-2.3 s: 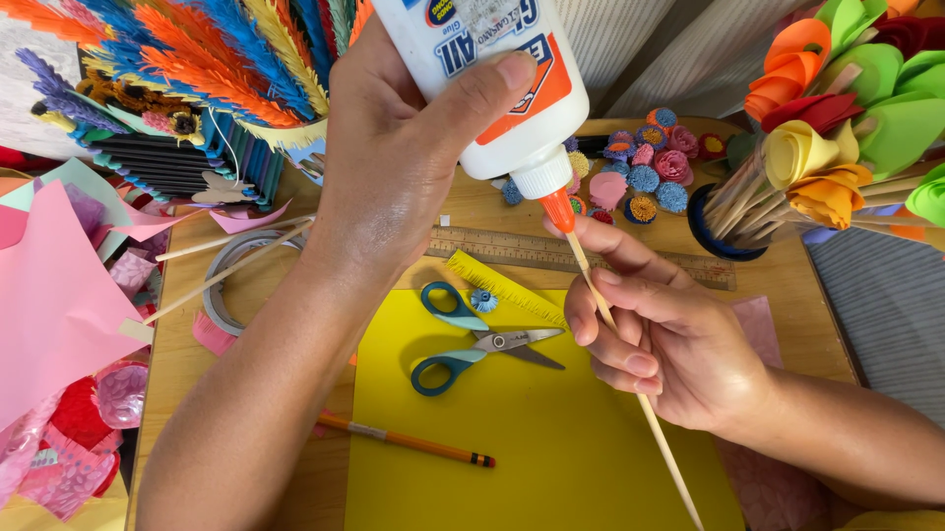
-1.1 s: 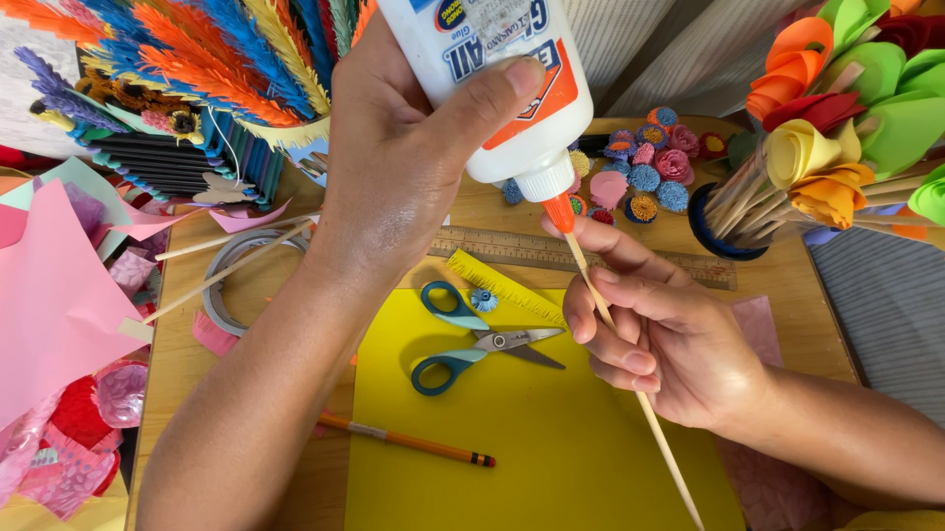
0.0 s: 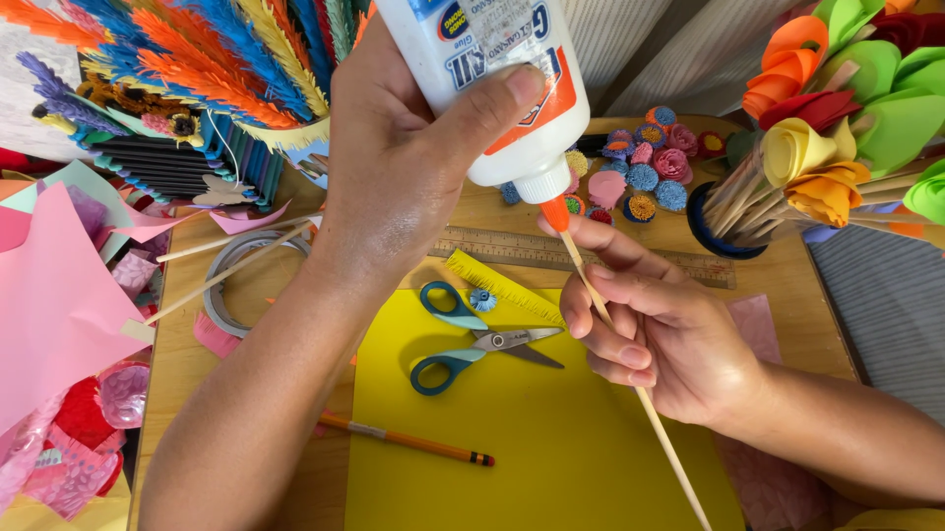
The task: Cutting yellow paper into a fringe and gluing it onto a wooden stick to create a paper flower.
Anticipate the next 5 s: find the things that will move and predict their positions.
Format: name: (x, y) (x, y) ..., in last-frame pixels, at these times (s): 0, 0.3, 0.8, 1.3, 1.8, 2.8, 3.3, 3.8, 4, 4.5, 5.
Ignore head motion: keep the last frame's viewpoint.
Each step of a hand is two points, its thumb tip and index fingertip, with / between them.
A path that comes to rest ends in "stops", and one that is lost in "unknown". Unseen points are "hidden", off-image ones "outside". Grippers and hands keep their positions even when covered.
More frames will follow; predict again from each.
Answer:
white glue bottle with orange cap: (492, 81) (492, 80) (494, 83) (500, 84) (510, 83) (527, 71) (476, 86) (524, 128) (525, 134) (525, 81) (493, 67)
wooden stick: (636, 381) (636, 380) (636, 379) (638, 379) (644, 378) (636, 346) (633, 329) (625, 328) (632, 337) (631, 329) (637, 366)
left hand: (533, 75)/(498, 58) (533, 77)/(498, 52) (538, 80)/(501, 51) (547, 86)/(517, 69) (559, 94)/(534, 78) (577, 123)/(519, 70) (504, 129)/(479, 70) (538, 119)/(532, 116) (533, 120)/(535, 117) (555, 125)/(534, 81) (534, 85)/(512, 45)
right hand: (594, 278)/(556, 228) (594, 277)/(556, 227) (591, 276)/(553, 228) (591, 276)/(561, 231) (591, 270)/(555, 231) (605, 239)/(567, 190) (611, 219)/(583, 175) (594, 224)/(562, 241) (597, 232)/(549, 260) (621, 217)/(542, 238) (610, 263)/(576, 205)

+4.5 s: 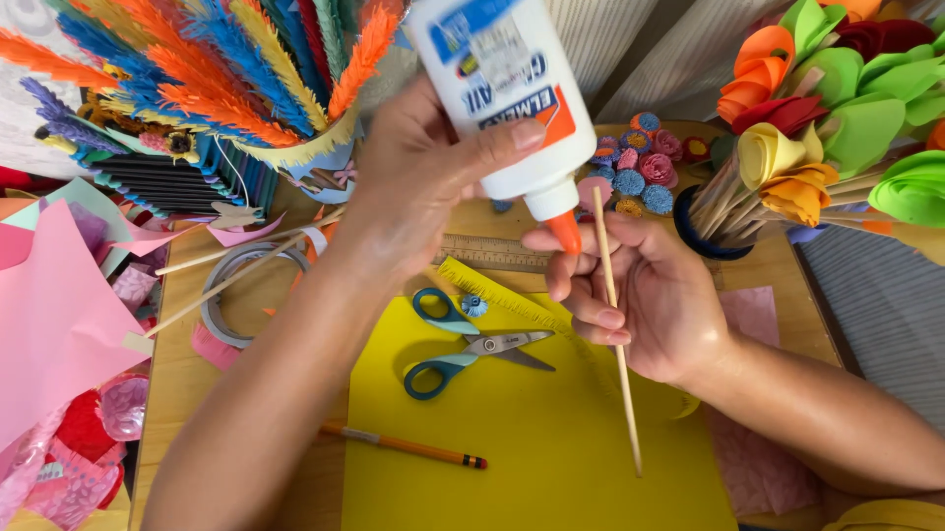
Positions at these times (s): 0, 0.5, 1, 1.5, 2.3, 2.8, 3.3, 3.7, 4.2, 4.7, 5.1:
white glue bottle with orange cap: (505, 96) (473, 83) (467, 84) (536, 145) (575, 246) (565, 222) (561, 231) (558, 234) (551, 88) (485, 93) (471, 87)
wooden stick: (617, 330) (623, 366) (620, 366) (648, 232) (682, 245) (677, 230) (674, 239) (672, 242) (702, 207) (618, 274) (607, 289)
left hand: (534, 136)/(514, 95) (511, 100)/(490, 62) (506, 100)/(478, 80) (552, 139)/(560, 134) (585, 298)/(599, 246) (564, 232)/(590, 188) (558, 249)/(593, 211) (552, 258)/(587, 220) (517, 133)/(483, 70) (529, 135)/(485, 78) (501, 130)/(474, 72)
right hand: (605, 222)/(530, 244) (594, 266)/(561, 211) (591, 267)/(558, 212) (581, 239)/(687, 108) (607, 238)/(617, 222) (588, 225)/(606, 200) (588, 236)/(596, 214) (590, 240)/(595, 211) (691, 133)/(687, 118) (657, 139)/(568, 163) (584, 205)/(551, 180)

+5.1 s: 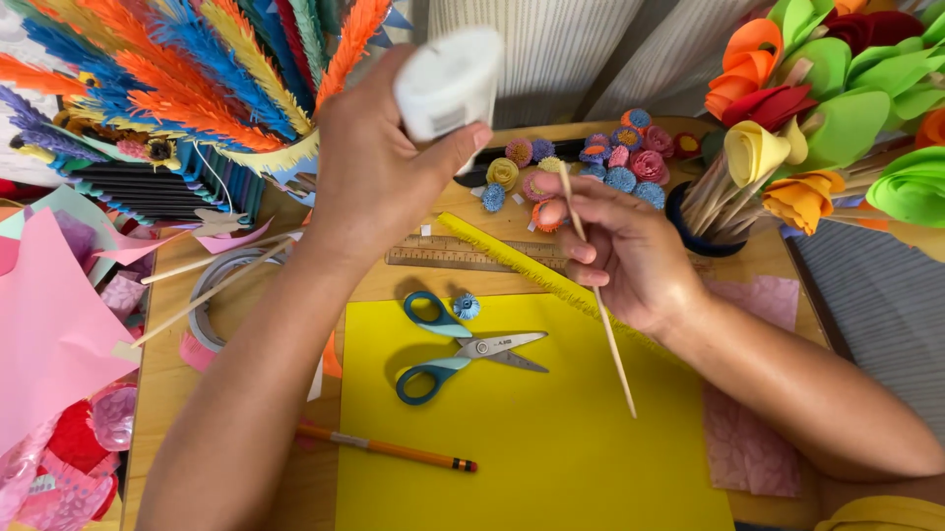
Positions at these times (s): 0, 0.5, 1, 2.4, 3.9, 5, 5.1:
white glue bottle with orange cap: (450, 89) (437, 89) (431, 102) (435, 106) (424, 89) (439, 106) (435, 104)
wooden stick: (596, 291) (596, 350) (609, 377) (614, 386) (612, 376) stops
left hand: (483, 132)/(453, 73) (473, 84)/(460, 63) (471, 75)/(447, 75) (482, 83)/(447, 82) (476, 71)/(448, 98) (505, 97)/(476, 122) (502, 95)/(469, 127)
right hand: (571, 206)/(537, 181) (556, 258)/(525, 204) (560, 274)/(525, 227) (564, 279)/(526, 235) (561, 273)/(527, 226) stops

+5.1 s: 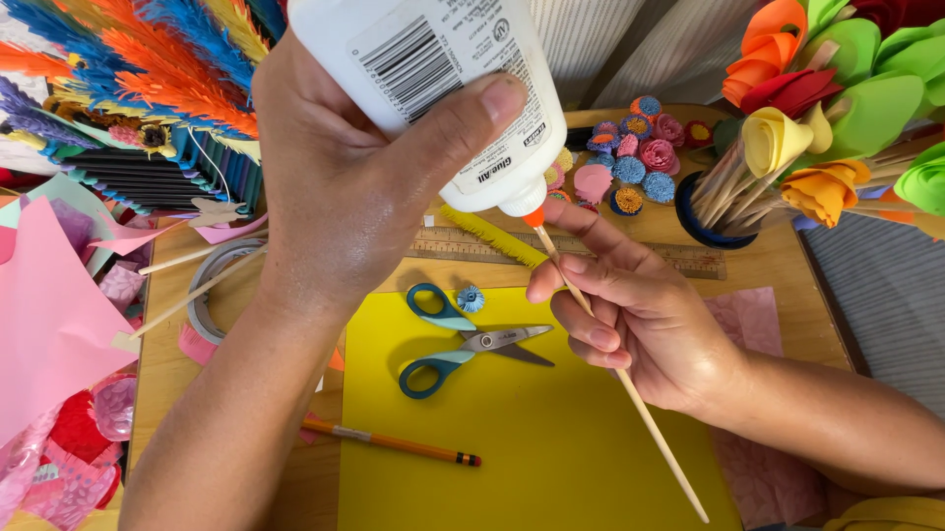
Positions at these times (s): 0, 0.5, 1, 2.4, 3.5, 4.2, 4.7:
white glue bottle with orange cap: (440, 89) (491, 90) (485, 69) (421, 137) stops
wooden stick: (622, 375) (615, 352) (615, 295) (593, 288) (570, 283) (469, 262) (444, 267)
yellow fringed paper strip: (505, 242) (505, 242) (505, 242) (505, 242) (505, 242) (541, 254) (562, 277)
left hand: (512, 80)/(475, 115) (554, 149)/(487, 21) (519, 175)/(538, 134) (447, 190)/(467, 158) (583, 292)/(578, 281) (470, 276)/(489, 265) (479, 296)/(479, 265)
right hand: (566, 267)/(535, 215) (577, 247)/(545, 193) (600, 191)/(594, 158) (589, 199)/(580, 159) (585, 204)/(567, 156) (561, 269)/(560, 248) (557, 241)/(555, 238)

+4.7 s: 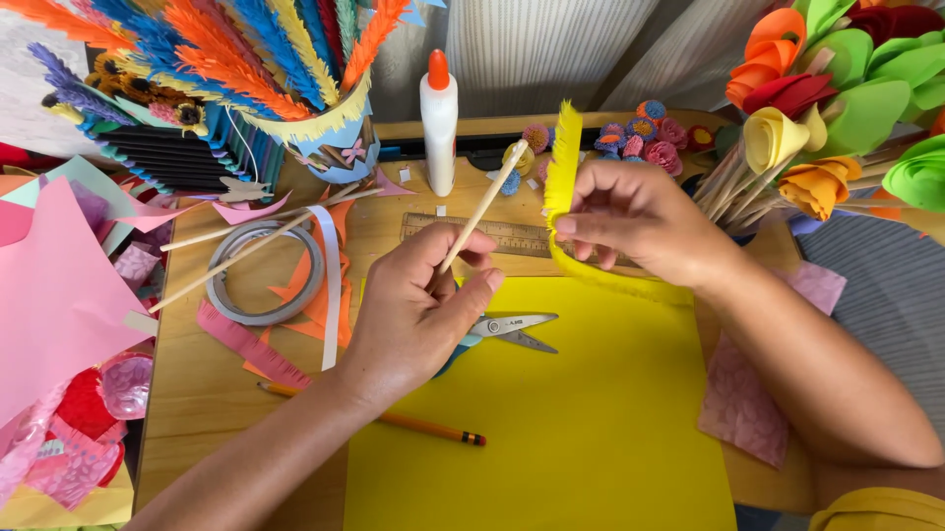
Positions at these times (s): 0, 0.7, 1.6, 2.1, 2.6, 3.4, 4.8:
wooden stick: (456, 248) (458, 255) (426, 242) (447, 269) (443, 268) (432, 251) (466, 248)
yellow fringed paper strip: (569, 258) (619, 197) (547, 176) (528, 242) (561, 239) (576, 242) (630, 227)
left hand: (488, 277)/(490, 247) (544, 298)/(486, 195) (481, 290)/(479, 243) (487, 321)/(492, 285) (478, 316)/(487, 277) (475, 288)/(486, 234) (487, 255)/(486, 271)
right hand: (563, 230)/(561, 227) (641, 210)/(601, 185) (619, 194)/(618, 170) (515, 269)/(506, 260) (520, 279)/(512, 249) (579, 245)/(520, 237) (561, 237)/(584, 217)

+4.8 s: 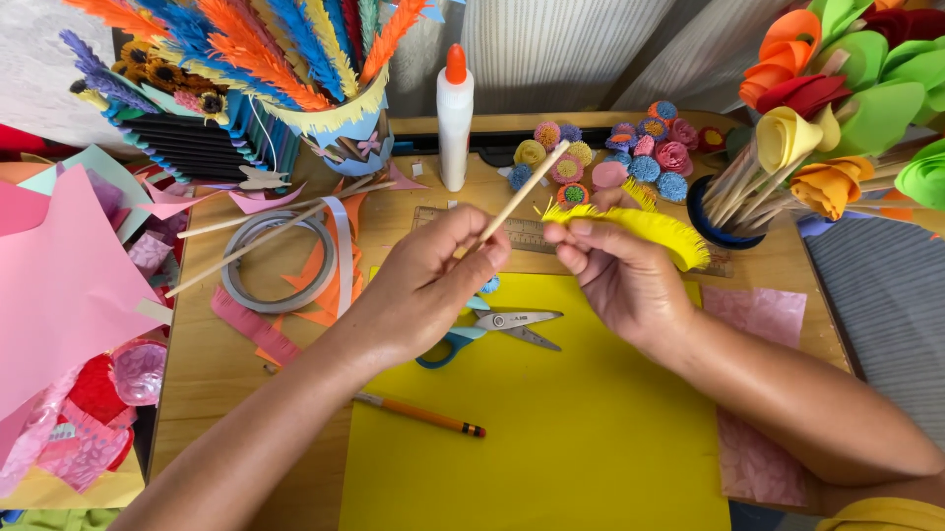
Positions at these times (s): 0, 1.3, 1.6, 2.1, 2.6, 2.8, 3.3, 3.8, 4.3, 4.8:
wooden stick: (481, 240) (494, 284) (497, 283) (499, 283) (500, 283) (504, 284) (506, 286) (502, 283) stops
yellow fringed paper strip: (642, 224) (639, 205) (643, 207) (639, 213) (622, 207) (622, 211) (628, 205) (642, 216) (630, 213) (626, 209)
left hand: (502, 248)/(499, 264) (490, 296)/(517, 294) (494, 296)/(520, 295) (493, 298)/(520, 296) (495, 296)/(523, 297) (499, 298)/(525, 298) (501, 300)/(529, 300) (496, 296)/(525, 295) stops
right hand: (573, 234)/(596, 215) (572, 205)/(571, 198) (576, 207)/(576, 201) (570, 230)/(562, 215) (577, 216)/(582, 191) (576, 218)/(605, 182) (578, 219)/(612, 183) (579, 220)/(601, 200) (561, 235)/(597, 196) (574, 212)/(592, 182)

